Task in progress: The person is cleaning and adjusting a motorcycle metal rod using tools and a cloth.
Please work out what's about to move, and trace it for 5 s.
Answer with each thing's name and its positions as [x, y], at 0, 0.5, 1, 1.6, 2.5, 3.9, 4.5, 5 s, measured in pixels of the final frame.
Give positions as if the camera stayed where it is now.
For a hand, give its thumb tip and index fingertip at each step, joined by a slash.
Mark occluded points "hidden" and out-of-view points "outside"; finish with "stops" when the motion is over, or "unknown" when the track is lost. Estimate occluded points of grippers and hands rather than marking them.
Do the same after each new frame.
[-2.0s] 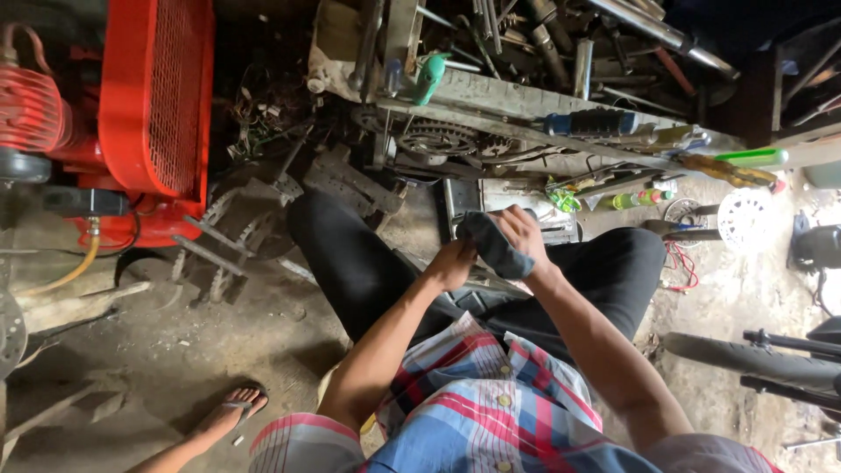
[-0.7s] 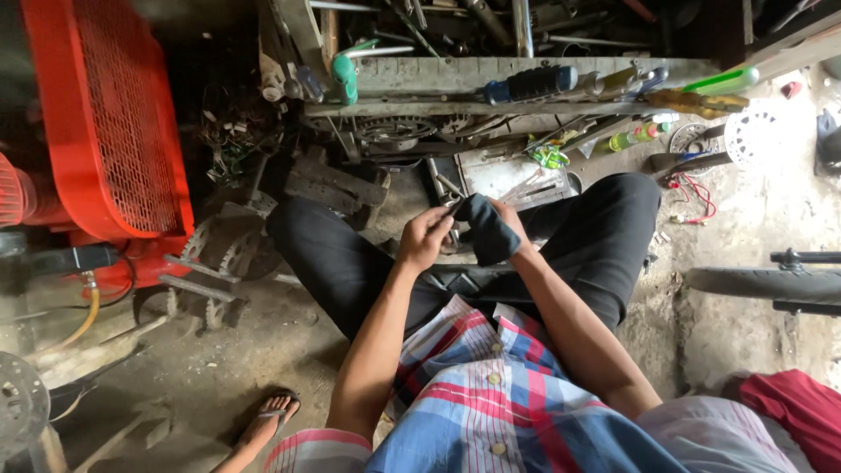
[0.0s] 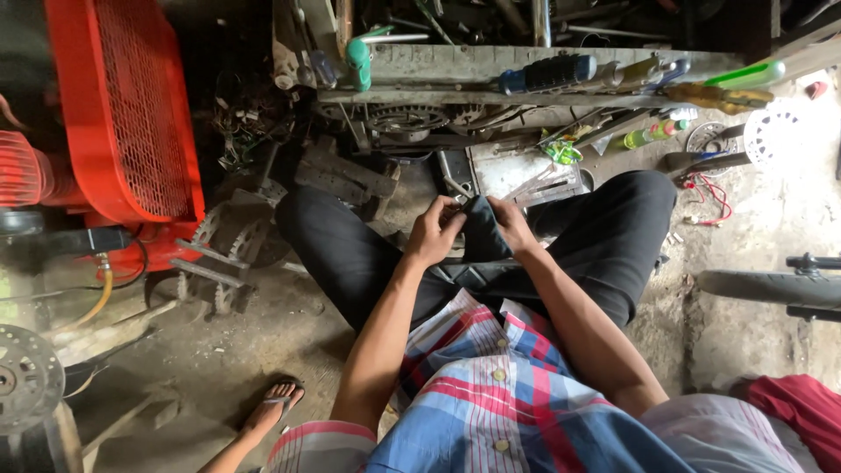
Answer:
dark blue-grey cloth: [482, 230] [479, 224] [486, 220] [482, 235] [488, 216] [470, 226] [465, 210] [470, 218]
metal rod with cross plate: [460, 204] [442, 187] [453, 192] [457, 203] [476, 213] [456, 191] stops
left hand: [461, 218]/[458, 208] [440, 201]/[435, 201] [441, 202]/[439, 208] [455, 210]/[452, 206] [474, 225]/[466, 224] [454, 208]/[455, 211] [449, 203]/[444, 210] [454, 208]/[452, 205]
right hand: [475, 214]/[472, 211] [480, 211]/[474, 200] [494, 202]/[486, 198] [487, 210]/[480, 210] [497, 186]/[482, 193] [476, 206]/[464, 207] [469, 210]/[467, 195] [469, 206]/[464, 199]

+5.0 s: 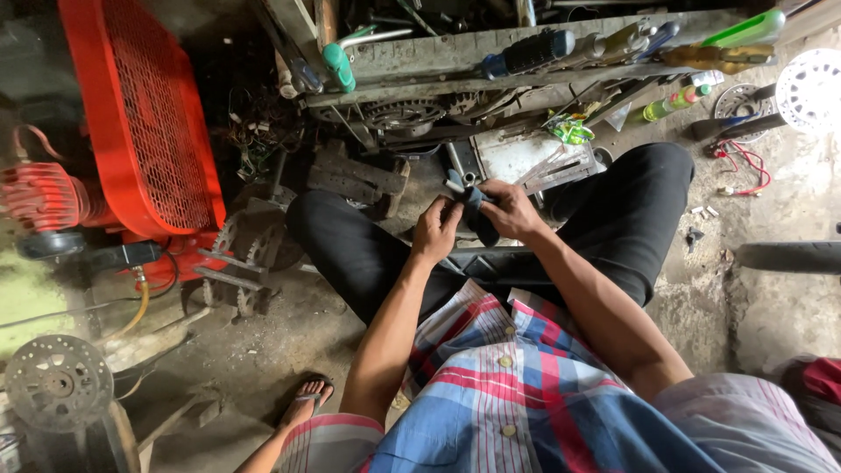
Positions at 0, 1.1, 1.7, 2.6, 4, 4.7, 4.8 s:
dark blue-grey cloth: [477, 214] [481, 203] [456, 231] [468, 208] [463, 214] [469, 206] [469, 206]
left hand: [460, 205]/[458, 202] [465, 218]/[460, 227] [458, 180]/[448, 183] [453, 195]/[455, 195] [451, 200]/[455, 204] [447, 197]/[454, 214] [446, 197]/[453, 214]
right hand: [475, 201]/[470, 196] [483, 204]/[484, 198] [464, 242]/[459, 228] [478, 202]/[474, 193] [472, 205]/[459, 195] [472, 204]/[475, 200] [472, 201]/[474, 202]

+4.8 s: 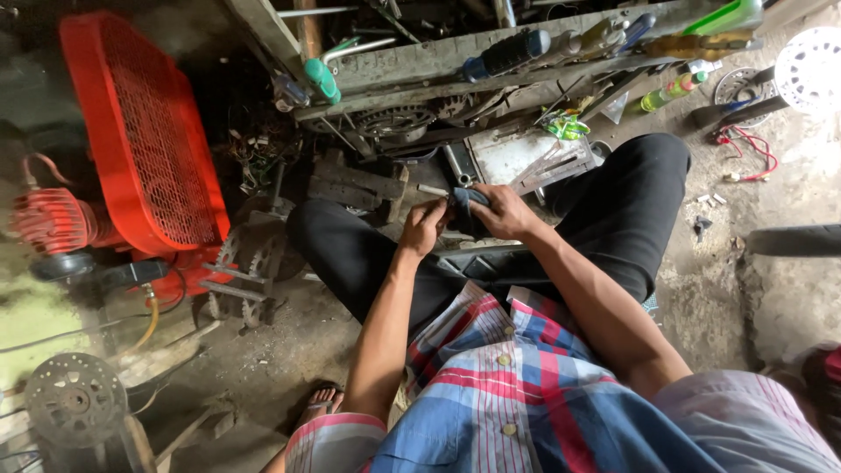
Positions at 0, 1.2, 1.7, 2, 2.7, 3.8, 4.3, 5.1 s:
dark blue-grey cloth: [465, 208] [488, 199] [511, 180] [470, 212] [479, 193] [498, 187] [481, 204] [480, 209]
metal rod with cross plate: [444, 194] [461, 194] [455, 183] [457, 196] [457, 197] [453, 181] [467, 183] [458, 181]
left hand: [442, 200]/[450, 216] [452, 204]/[451, 201] [445, 193]/[445, 196] [455, 198]/[459, 198] [464, 199]/[462, 198] [445, 195]/[446, 195] [460, 203]/[462, 195] [450, 195]/[449, 187]
right hand: [468, 203]/[470, 203] [487, 189]/[481, 182] [522, 162]/[511, 168] [473, 197]/[468, 192] [494, 176]/[486, 181] [513, 171]/[502, 179] [485, 194]/[480, 197] [482, 200]/[480, 208]

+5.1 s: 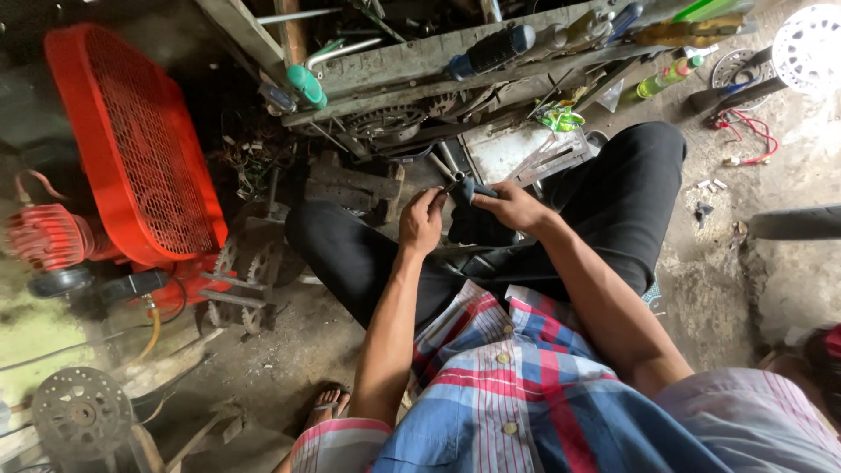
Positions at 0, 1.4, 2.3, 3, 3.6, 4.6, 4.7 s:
dark blue-grey cloth: [473, 208] [479, 195] [463, 194] [464, 219] [461, 195] [483, 188] [478, 182]
metal rod with cross plate: [449, 180] [450, 173] [446, 179] [442, 188] [442, 179] [434, 195] [425, 195]
left hand: [442, 194]/[441, 187] [439, 195]/[440, 190] [442, 200]/[442, 191] [443, 205]/[445, 197] [442, 200]/[443, 196] [424, 201]/[431, 217] [421, 199]/[427, 218]
right hand: [474, 198]/[473, 206] [479, 201]/[484, 200] [465, 193]/[468, 199] [468, 195]/[458, 202] [466, 205]/[466, 185] [515, 160]/[490, 164] [504, 168]/[488, 173]

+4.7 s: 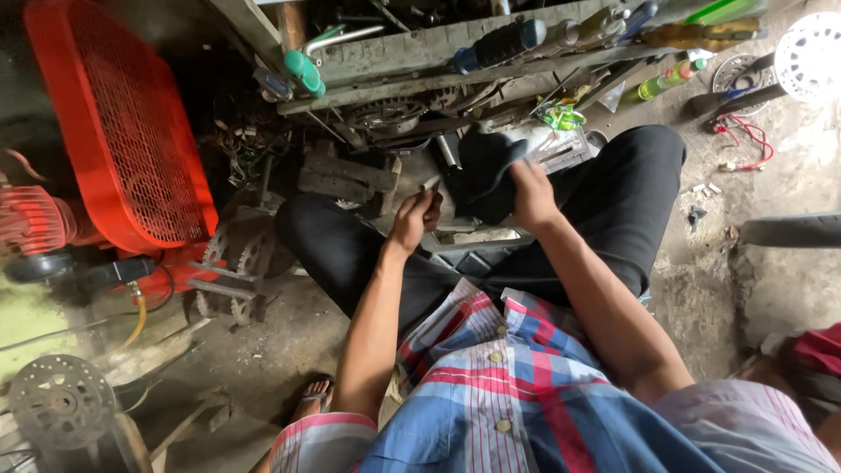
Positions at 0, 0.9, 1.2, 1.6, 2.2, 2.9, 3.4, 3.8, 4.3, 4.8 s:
dark blue-grey cloth: [488, 175] [476, 205] [470, 196] [463, 202] [485, 208] [497, 169] [450, 160] [433, 192] [447, 187] [442, 207]
metal rod with cross plate: [432, 185] [446, 184] [449, 179] [452, 207] [456, 195] [367, 181] [385, 188] [406, 195] [419, 190] [408, 188]
left hand: [428, 189]/[433, 209] [441, 198]/[442, 219] [448, 197]/[457, 216] [481, 211]/[451, 216] [452, 192]/[465, 186] [386, 191]/[402, 213] [400, 203]/[411, 217] [413, 208]/[417, 210] [421, 201]/[424, 206] [414, 202]/[415, 196]
right hand: [515, 162]/[498, 165] [469, 199]/[469, 202] [472, 201]/[470, 190] [474, 212]/[475, 196] [490, 216]/[490, 203] [505, 175]/[499, 155] [464, 152]/[452, 133] [437, 193]/[435, 187] [448, 181]/[448, 193] [440, 199]/[435, 208]

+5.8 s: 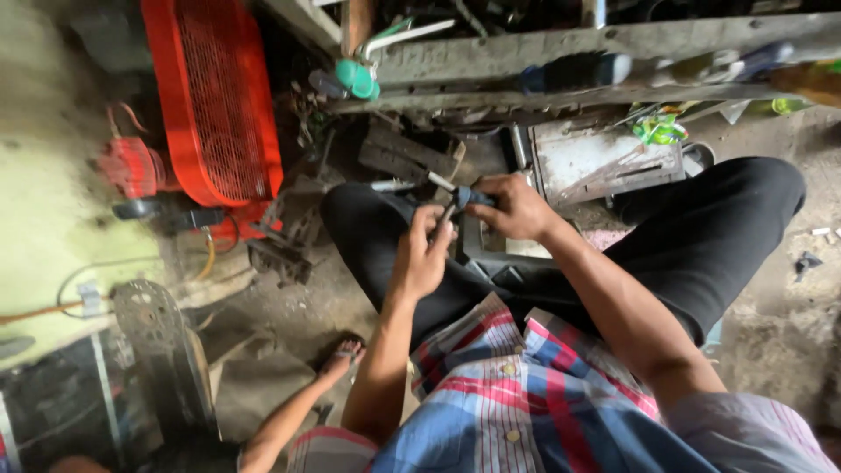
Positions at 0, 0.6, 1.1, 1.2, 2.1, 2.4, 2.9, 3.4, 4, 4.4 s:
dark blue-grey cloth: [470, 204] [487, 220] [478, 205] [479, 204] [507, 190] [487, 204] [488, 209] [494, 223] [493, 238] [504, 224]
metal rod with cross plate: [453, 192] [469, 184] [457, 184] [458, 184] [435, 181] [431, 180] [440, 188] [447, 186] [454, 187] [469, 189]
left hand: [451, 225]/[445, 215] [450, 219]/[451, 204] [441, 215]/[440, 203] [442, 215]/[442, 204] [425, 212]/[422, 200] [426, 214]/[423, 202] [438, 216]/[439, 208] [436, 216]/[433, 203] [441, 218]/[441, 204] [444, 216]/[447, 204]
right hand: [472, 212]/[470, 207] [480, 208]/[474, 208] [474, 203]/[469, 200] [477, 204]/[471, 201] [500, 189]/[496, 191] [488, 201]/[478, 201] [490, 198]/[483, 202] [488, 205]/[480, 211] [495, 220]/[483, 225] [505, 200]/[493, 213]

